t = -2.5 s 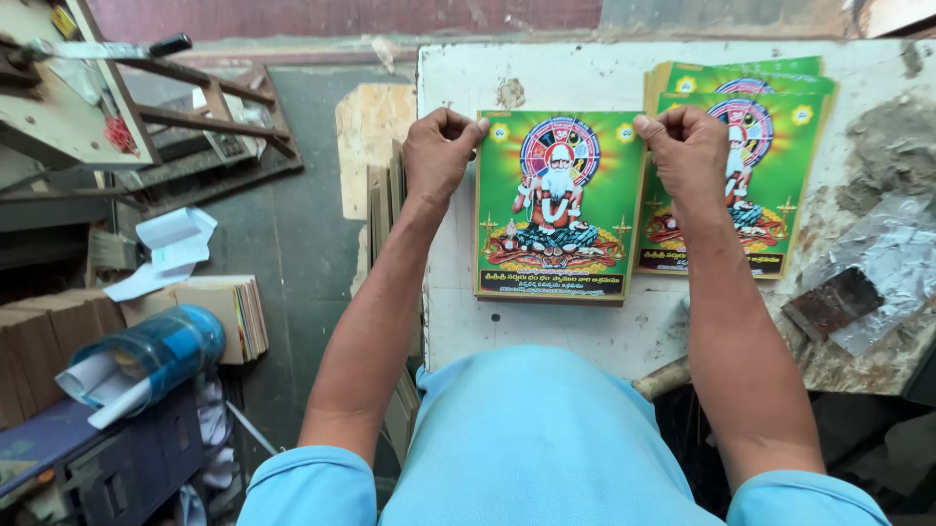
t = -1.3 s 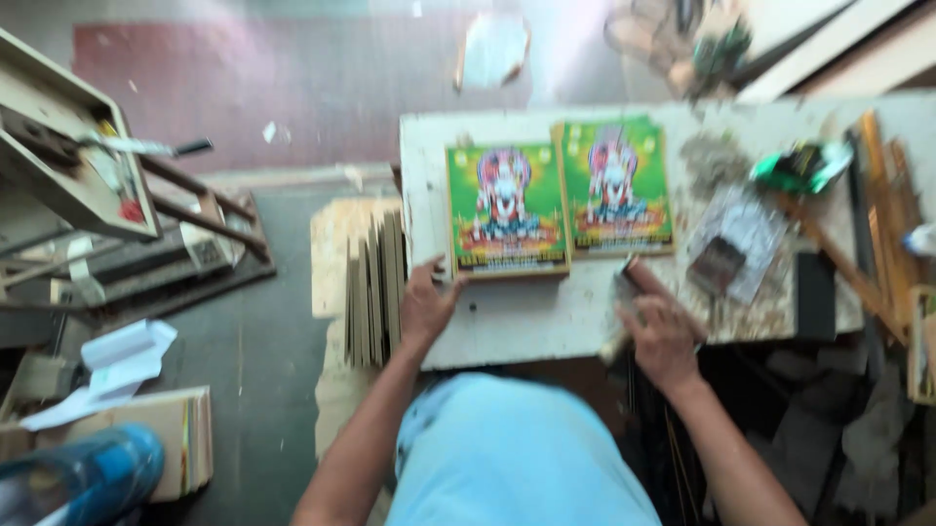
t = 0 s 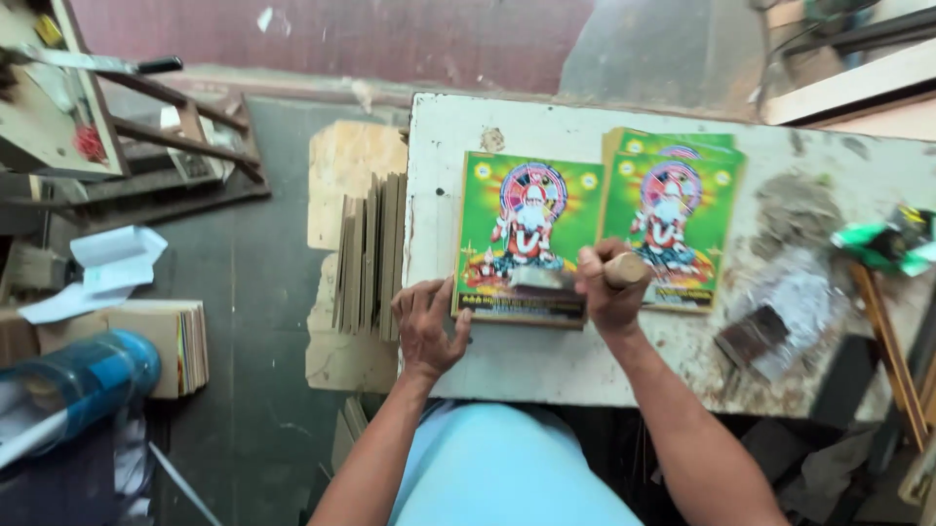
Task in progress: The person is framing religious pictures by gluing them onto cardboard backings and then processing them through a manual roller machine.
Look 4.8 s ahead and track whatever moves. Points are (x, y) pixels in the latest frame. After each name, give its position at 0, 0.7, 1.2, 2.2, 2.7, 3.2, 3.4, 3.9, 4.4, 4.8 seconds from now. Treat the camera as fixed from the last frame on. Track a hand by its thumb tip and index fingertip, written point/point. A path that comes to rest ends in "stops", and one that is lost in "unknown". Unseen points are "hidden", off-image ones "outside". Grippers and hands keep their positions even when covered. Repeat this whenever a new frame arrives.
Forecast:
hand roller with wooden handle: (573, 281) (545, 351) (542, 276) (514, 367) (528, 192) (506, 383) (518, 369) (494, 290) (583, 148) (619, 164)
left hand: (467, 313)/(451, 277) (445, 343)/(429, 307) (447, 323)/(441, 290) (436, 359)/(436, 326) (465, 348)/(435, 311) (484, 381)/(412, 339) (513, 428)/(516, 419) (513, 387)/(514, 350) (507, 383)/(510, 356) (498, 381)/(502, 353)
right hand: (584, 252)/(587, 261) (557, 316)/(558, 325) (552, 221)/(556, 229) (509, 324)/(516, 334) (531, 151)/(541, 155) (499, 343)/(507, 351) (519, 330)/(528, 333) (458, 246)/(472, 260) (550, 90)/(565, 115) (661, 113)/(672, 120)

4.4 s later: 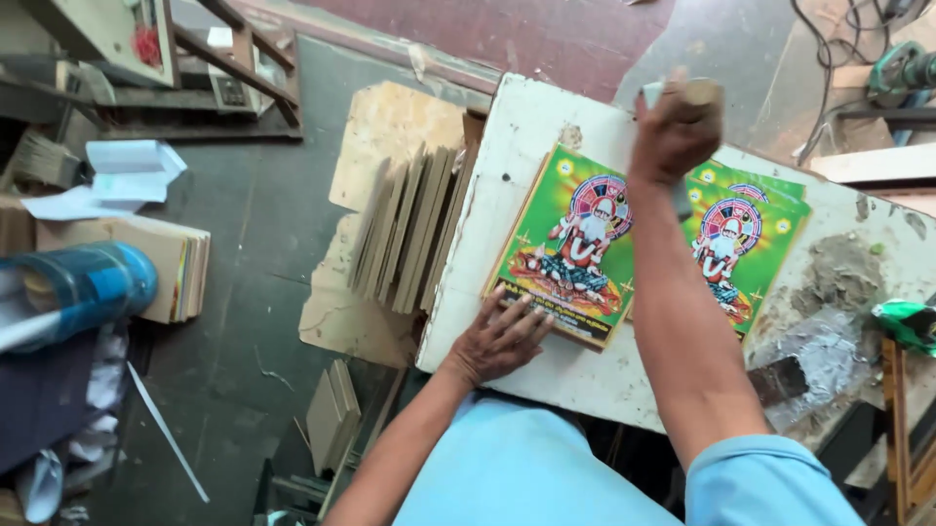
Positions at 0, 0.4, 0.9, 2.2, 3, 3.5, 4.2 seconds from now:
green religious picture on cardboard backing: (579, 244) (579, 244) (579, 244) (579, 244) (579, 244) (579, 244) (588, 266)
hand roller with wooden handle: (673, 139) (693, 165) (622, 302) (630, 394) (694, 229) (622, 380) (687, 401)
left hand: (541, 346)/(553, 321) (531, 342)/(545, 318) (529, 341)/(544, 323) (504, 307)/(495, 291) (514, 300)/(509, 284) (508, 313)/(497, 297) (512, 327)/(511, 306)
right hand: (661, 74)/(667, 102) (757, 122)/(766, 130) (654, 271)/(649, 284) (668, 387)/(664, 395) (731, 193)/(734, 201) (644, 372)/(641, 377) (590, 441)/(643, 404)

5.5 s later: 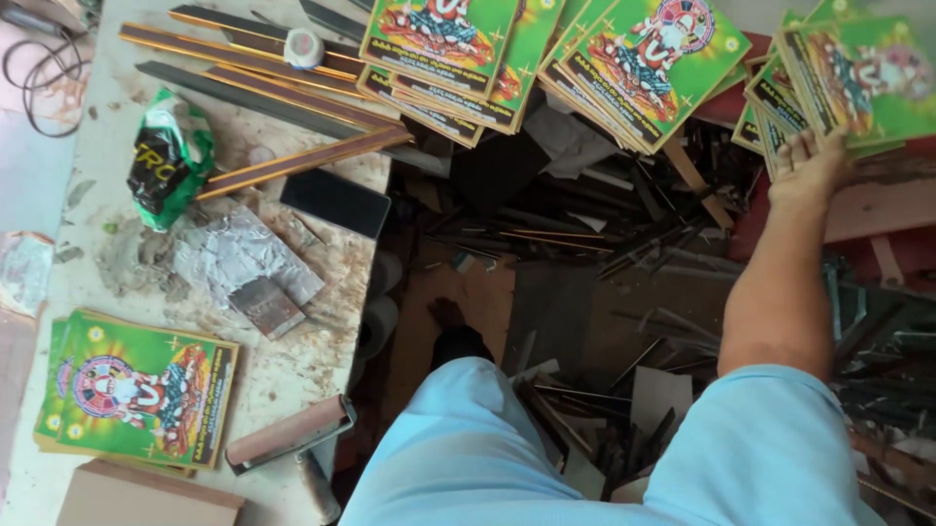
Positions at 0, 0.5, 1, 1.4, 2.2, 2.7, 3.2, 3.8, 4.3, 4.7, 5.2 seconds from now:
hand roller with wooden handle: (294, 443) (294, 443) (278, 412) (264, 398) (291, 407) stops
green and black glue pouch: (170, 158) (170, 158) (170, 158) (170, 158) (102, 120) (121, 121) outside outside (201, 515) (163, 414) (72, 153)
right hand: (847, 122)/(821, 126) (528, 157)/(522, 153) (281, 488)/(260, 500) (254, 471)/(239, 478) (173, 172)/(129, 162) (159, 124)/(145, 115) (137, 507)/(94, 507) outside outside/(193, 514) (114, 436)/(121, 386) (211, 259)/(200, 235)

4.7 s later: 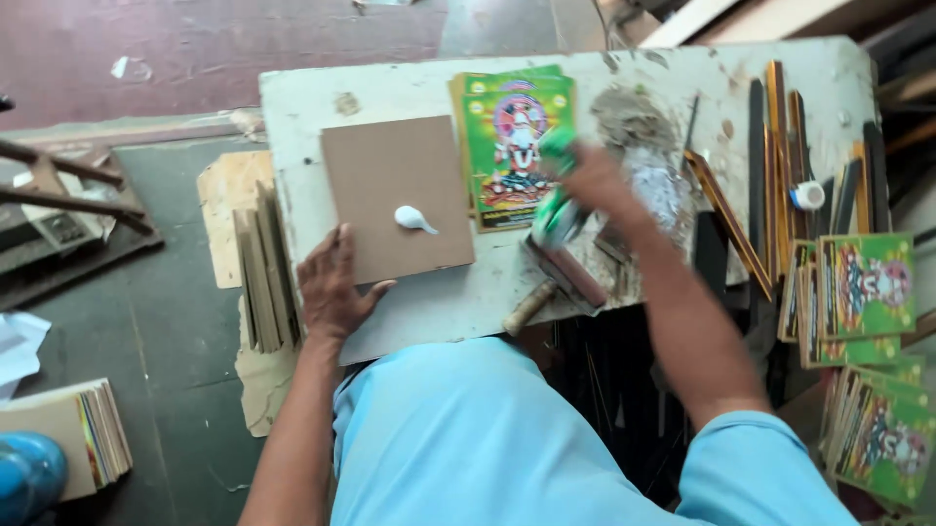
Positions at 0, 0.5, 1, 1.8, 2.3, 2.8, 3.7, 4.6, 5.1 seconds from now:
green and black glue pouch: (560, 193) (739, 107) stops
dark flat glue scraper: (616, 241) (616, 241) (620, 208) (642, 218) (642, 189) (666, 223) (493, 234) (453, 226) (315, 289)
plain brown cardboard backing: (398, 200) (398, 200) (398, 200) (398, 200) (398, 200) (398, 200) (398, 200) (390, 208) (372, 210)
left hand: (396, 287)/(346, 228) (393, 256)/(354, 216) (612, 225)/(591, 199) (624, 220)/(617, 229) (595, 237)/(602, 207) (589, 236)/(598, 215) (396, 287)/(352, 256) (301, 283)/(337, 258) (306, 282)/(348, 253)
right hand: (543, 170)/(558, 155) (665, 178)/(686, 168) (608, 250)/(630, 211) (636, 229)/(653, 210) (646, 195)/(637, 189) (670, 219)/(666, 214) (495, 244)/(488, 238) (457, 227)/(457, 226) (337, 280)/(315, 264)

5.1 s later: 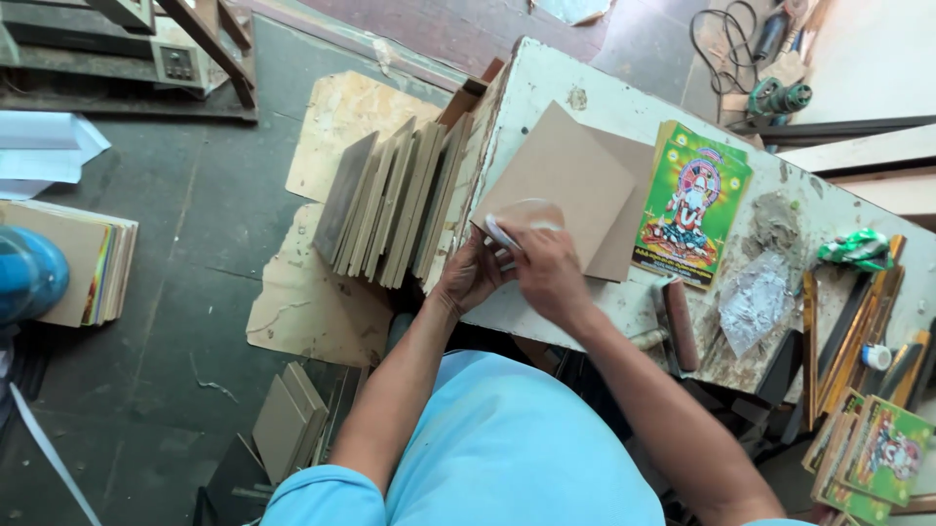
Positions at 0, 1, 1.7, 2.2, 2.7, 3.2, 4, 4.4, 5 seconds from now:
dark flat glue scraper: (505, 235) (544, 213) (582, 195) (510, 254) (539, 277) (613, 212) (553, 242) (552, 271) (642, 186)
plain brown cardboard backing: (553, 193) (573, 228) (570, 211) (555, 187) (550, 197) stops
left hand: (472, 225)/(510, 219) (485, 238)/(524, 232) (482, 232)/(520, 225) (477, 230)/(511, 228) (482, 227)/(513, 220) (493, 240)/(510, 214) (489, 234)/(505, 212) stops
right hand: (532, 237)/(521, 214) (550, 216)/(543, 209) (591, 209)/(579, 191) (549, 266)/(533, 245) (567, 264)/(554, 251) (618, 221)/(613, 201) (570, 259)/(560, 230) (578, 280)/(555, 254) (647, 209)/(642, 197)

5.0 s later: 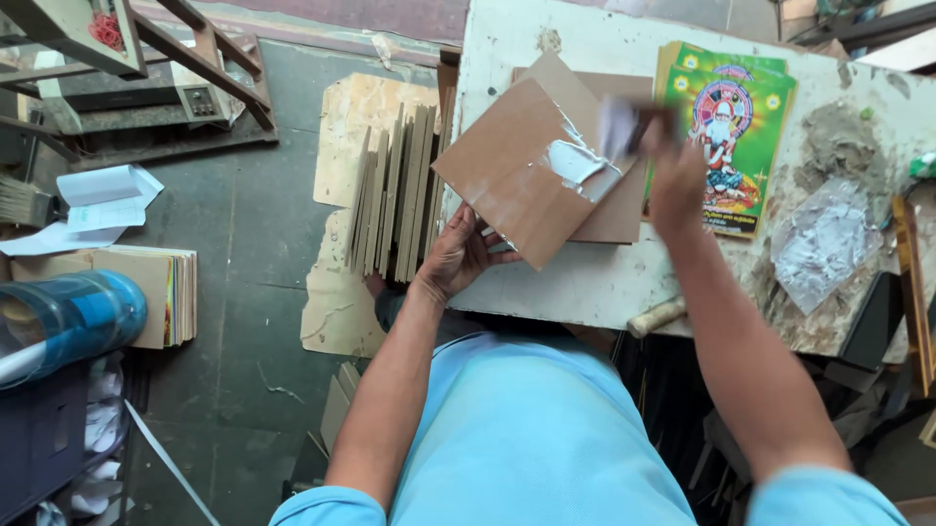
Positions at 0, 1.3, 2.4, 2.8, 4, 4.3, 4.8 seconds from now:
dark flat glue scraper: (636, 129) (588, 155) (466, 273) (486, 258) (517, 296) (540, 273) (581, 250)
plain brown cardboard backing: (540, 161) (548, 194) (561, 184) (555, 193) (537, 175) (540, 169) (547, 166)
left hand: (469, 212)/(491, 186) (448, 227)/(502, 211) (475, 222)/(517, 222) (458, 220)/(514, 220) (463, 223)/(505, 221) (469, 229)/(503, 221) (486, 231)/(507, 213)
right hand: (645, 154)/(639, 141) (584, 163)/(579, 145) (489, 266)/(454, 249) (524, 253)/(501, 227) (549, 283)/(529, 260) (563, 267)/(546, 248) (602, 261)/(580, 241)

